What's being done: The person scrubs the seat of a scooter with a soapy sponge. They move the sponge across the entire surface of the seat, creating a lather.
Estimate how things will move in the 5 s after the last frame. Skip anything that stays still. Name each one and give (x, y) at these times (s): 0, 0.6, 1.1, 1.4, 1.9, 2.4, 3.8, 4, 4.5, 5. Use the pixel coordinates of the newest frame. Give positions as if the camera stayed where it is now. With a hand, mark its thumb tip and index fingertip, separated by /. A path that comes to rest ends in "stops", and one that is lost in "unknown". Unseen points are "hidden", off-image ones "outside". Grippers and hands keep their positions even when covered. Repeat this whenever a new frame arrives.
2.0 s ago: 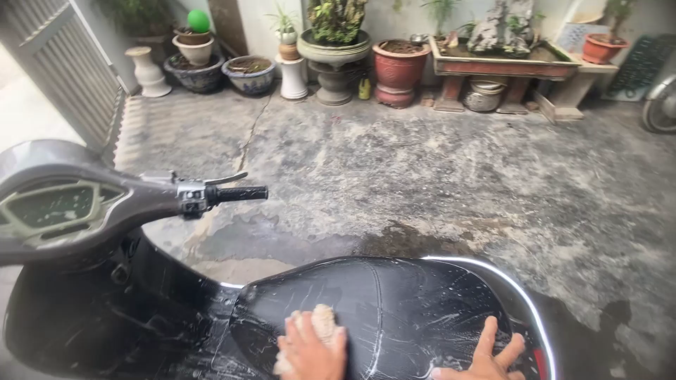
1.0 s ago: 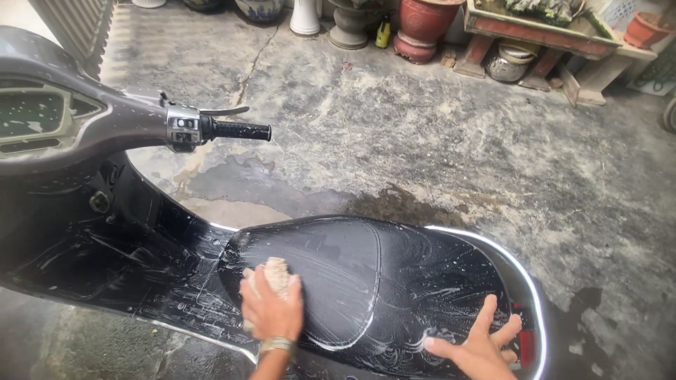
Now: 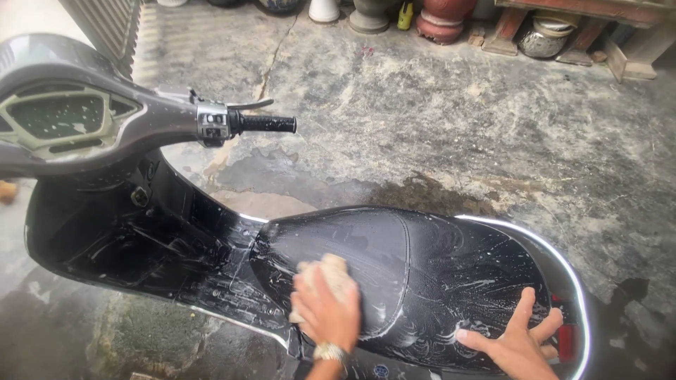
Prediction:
beige soapy cloth sponge: (325, 284) (299, 256) (293, 247) (308, 252) (307, 251) (309, 240) (285, 225) (303, 249) (301, 245) (344, 224)
left hand: (350, 286)/(317, 267) (323, 264)/(307, 242) (319, 264)/(304, 234) (334, 268)/(315, 233) (324, 268)/(317, 233) (329, 253)/(323, 222) (306, 228)/(286, 211) (321, 263)/(313, 231) (326, 259)/(313, 227) (357, 238)/(352, 209)
right hand: (466, 330)/(543, 287) (449, 323)/(526, 291) (444, 305)/(528, 286) (433, 299)/(514, 275) (436, 296)/(528, 282) (424, 289)/(519, 282) (409, 285)/(515, 284) (405, 286)/(510, 284) (400, 284)/(503, 279) (404, 289)/(498, 283)

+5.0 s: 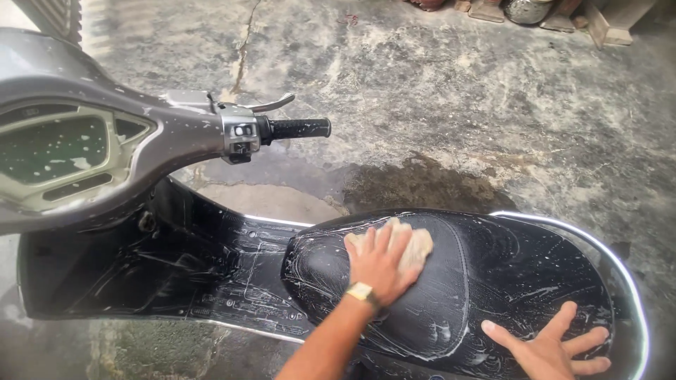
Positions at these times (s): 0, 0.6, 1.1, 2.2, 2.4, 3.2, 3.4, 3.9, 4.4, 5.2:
beige soapy cloth sponge: (396, 246) (301, 287) (422, 251) (399, 263) (382, 289) (370, 223) (436, 283) (450, 312) (440, 305) (531, 333)
left hand: (414, 262)/(401, 228) (301, 279)/(284, 279) (449, 282)/(440, 241) (422, 285)/(404, 250) (401, 320)/(405, 272) (399, 230)/(375, 211) (454, 300)/(445, 267) (467, 331)/(456, 297) (466, 315)/(446, 280) (410, 293)/(350, 253)
right hand: (481, 319)/(579, 305) (485, 317)/(581, 307) (478, 319)/(565, 302) (491, 313)/(596, 303) (494, 314)/(599, 307) (490, 312)/(590, 301) (488, 316)/(583, 303) unknown

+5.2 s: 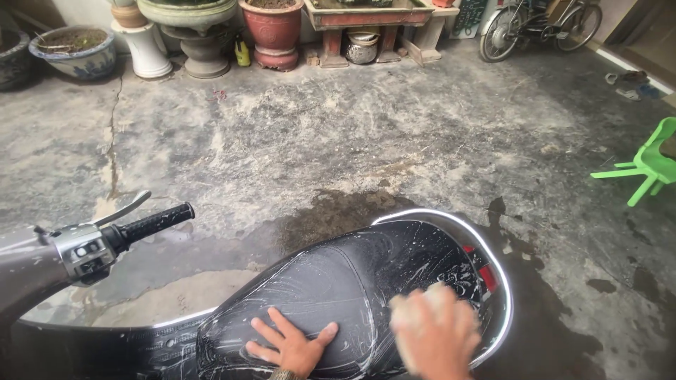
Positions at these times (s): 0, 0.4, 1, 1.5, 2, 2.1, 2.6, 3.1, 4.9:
beige soapy cloth sponge: (428, 311) (427, 320) (465, 285) (453, 284) (446, 295) (433, 307) (457, 291) (460, 283) (418, 288)
left hand: (334, 324)/(269, 314) (351, 323)/(275, 307) (347, 325)/(272, 308) (347, 323)/(271, 307) (344, 325)/(269, 307) (344, 327)/(270, 310) (350, 320)/(274, 308) (350, 319)/(274, 307) (349, 323)/(279, 304)
right hand: (373, 342)/(391, 306) (418, 305)/(456, 294) (444, 276)/(469, 265) (428, 287)/(445, 261) (421, 297)/(450, 279) (407, 313)/(421, 281) (433, 296)/(452, 274) (430, 286)/(454, 268) (391, 286)/(399, 296)

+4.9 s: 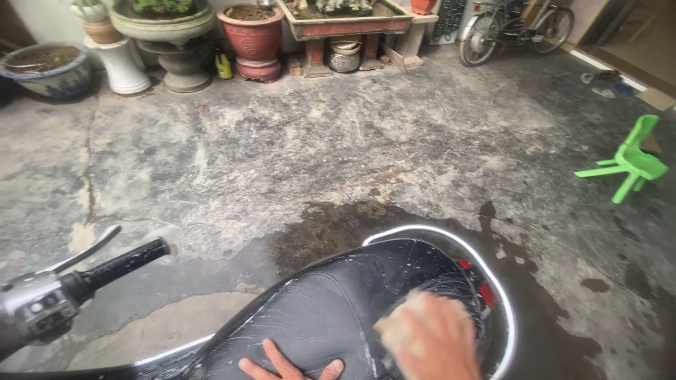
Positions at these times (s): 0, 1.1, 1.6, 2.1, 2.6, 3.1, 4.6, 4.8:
beige soapy cloth sponge: (417, 322) (446, 313) (417, 331) (464, 330) (453, 337) (411, 307) (479, 324) (490, 311)
right hand: (388, 322)/(398, 332) (384, 324)/(394, 320) (386, 328)/(406, 361) (451, 329)/(461, 308) (429, 330)/(450, 313) (372, 325)/(370, 289) (456, 352)/(441, 315) (475, 339)/(457, 305)

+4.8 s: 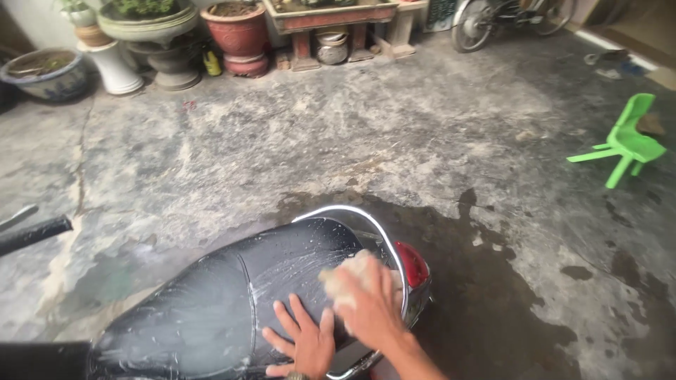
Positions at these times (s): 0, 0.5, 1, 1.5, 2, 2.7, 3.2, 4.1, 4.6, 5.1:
beige soapy cloth sponge: (359, 281) (360, 281) (347, 246) (337, 272) (347, 254) (360, 235) (353, 247) (350, 233) (335, 232) (337, 232)
left hand: (326, 308)/(290, 297) (334, 300)/(306, 285) (351, 316)/(305, 289) (311, 302)/(297, 283) (380, 291)/(315, 299) (322, 285)/(314, 339) (320, 294)/(313, 338) (321, 299)/(312, 333) (322, 308)/(312, 338) (322, 302)/(310, 334)
right hand: (341, 307)/(326, 276) (351, 315)/(341, 281) (335, 261)/(334, 233) (343, 309)/(318, 286) (352, 285)/(328, 266) (373, 259)/(347, 251) (379, 273)/(345, 268) (377, 247)/(345, 255) (349, 245)/(322, 248) (365, 239)/(336, 249)

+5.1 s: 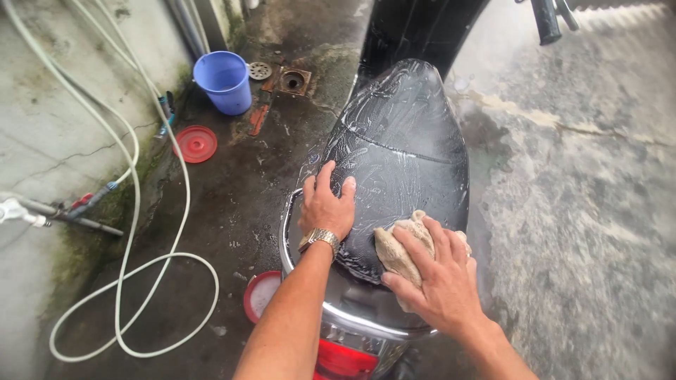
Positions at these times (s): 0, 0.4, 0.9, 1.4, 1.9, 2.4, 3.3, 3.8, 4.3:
beige soapy cloth sponge: (416, 248) (450, 226) (467, 223) (455, 233) (467, 208) (477, 178) (455, 180) (458, 158) (458, 125)
left hand: (349, 180)/(332, 163) (353, 177)/(325, 174) (395, 225)/(346, 229) (389, 225)/(345, 227) (393, 226)/(349, 228) (386, 227)/(351, 227) (383, 227)/(349, 228) (395, 217)/(357, 224) (426, 205)/(381, 235)
right hand: (387, 280)/(396, 235) (421, 243)/(426, 209) (449, 253)/(436, 213) (432, 267)/(432, 223) (437, 228)/(440, 189) (469, 204)/(447, 173) (449, 213)/(428, 181) (465, 190)/(433, 167) (453, 153)/(436, 124)

